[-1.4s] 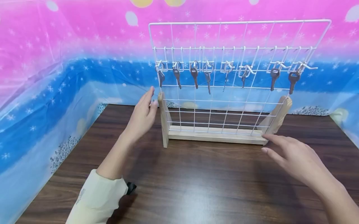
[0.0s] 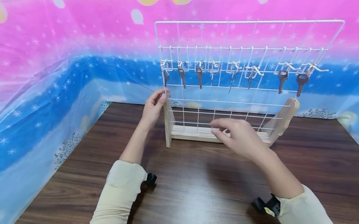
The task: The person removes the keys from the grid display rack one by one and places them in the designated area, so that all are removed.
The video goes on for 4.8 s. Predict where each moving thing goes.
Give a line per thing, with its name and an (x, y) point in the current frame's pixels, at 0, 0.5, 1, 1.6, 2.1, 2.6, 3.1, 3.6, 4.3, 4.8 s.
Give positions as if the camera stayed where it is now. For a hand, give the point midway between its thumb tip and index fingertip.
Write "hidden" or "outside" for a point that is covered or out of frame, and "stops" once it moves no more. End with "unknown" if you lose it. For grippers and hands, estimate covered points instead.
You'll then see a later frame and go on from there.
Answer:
silver key with rounded head: (166, 77) (166, 77) (166, 77) (165, 79) (166, 80) (169, 82) (181, 97) (185, 118) (181, 142) (179, 149)
right hand: (206, 127) (180, 107) (165, 83) (163, 81) (164, 83) (167, 83) (179, 98) (182, 116) (179, 138) (177, 146)

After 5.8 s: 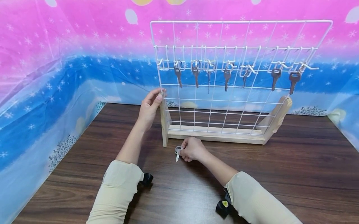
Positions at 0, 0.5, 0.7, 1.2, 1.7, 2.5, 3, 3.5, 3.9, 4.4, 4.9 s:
right hand: (178, 150) (178, 152) (178, 151) (179, 145) (181, 127) (174, 92) (174, 79) (172, 79) (172, 82) (178, 83) (180, 82)

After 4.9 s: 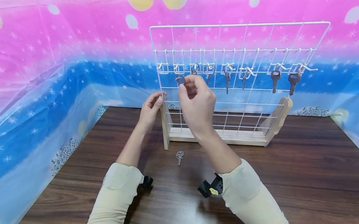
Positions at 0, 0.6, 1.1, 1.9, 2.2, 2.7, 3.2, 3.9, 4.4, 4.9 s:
silver key with square head: (181, 82) (183, 92) (190, 110) (190, 132) (189, 143) (190, 154) (189, 156) stops
right hand: (179, 85) (181, 94) (188, 110) (188, 130) (187, 139) (188, 150) (188, 153) (188, 153) (190, 151) (194, 130)

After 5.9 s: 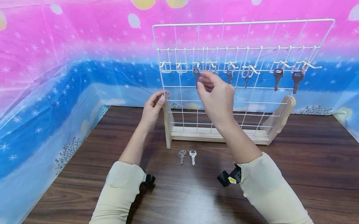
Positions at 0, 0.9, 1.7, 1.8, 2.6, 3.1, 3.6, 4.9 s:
silver key with ring: (197, 75) (197, 78) (198, 81) (200, 82) (203, 85) (212, 95) (216, 107) (213, 139)
right hand: (195, 79) (192, 83) (194, 87) (194, 87) (198, 89) (206, 99) (209, 110) (208, 139)

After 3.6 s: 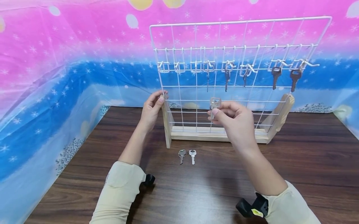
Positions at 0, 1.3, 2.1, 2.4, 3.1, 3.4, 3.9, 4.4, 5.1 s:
silver key with ring: (215, 106) (212, 138) (203, 150) (200, 153) (201, 154) stops
right hand: (208, 109) (207, 138) (199, 149) (197, 152) (199, 153) (201, 154) (201, 154) (200, 149) (204, 112)

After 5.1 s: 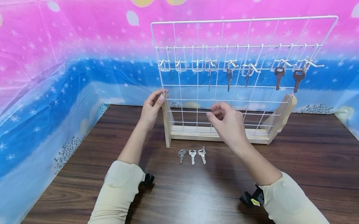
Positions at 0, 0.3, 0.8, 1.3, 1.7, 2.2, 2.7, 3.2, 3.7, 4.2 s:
silver key with ring: (210, 78) (210, 78) (210, 78) (211, 75) (213, 76) (216, 74) (220, 73) (227, 79) (227, 92) (224, 106)
right hand: (205, 111) (208, 89) (203, 79) (206, 79) (212, 80) (216, 78) (220, 77) (227, 81) (225, 94) (222, 106)

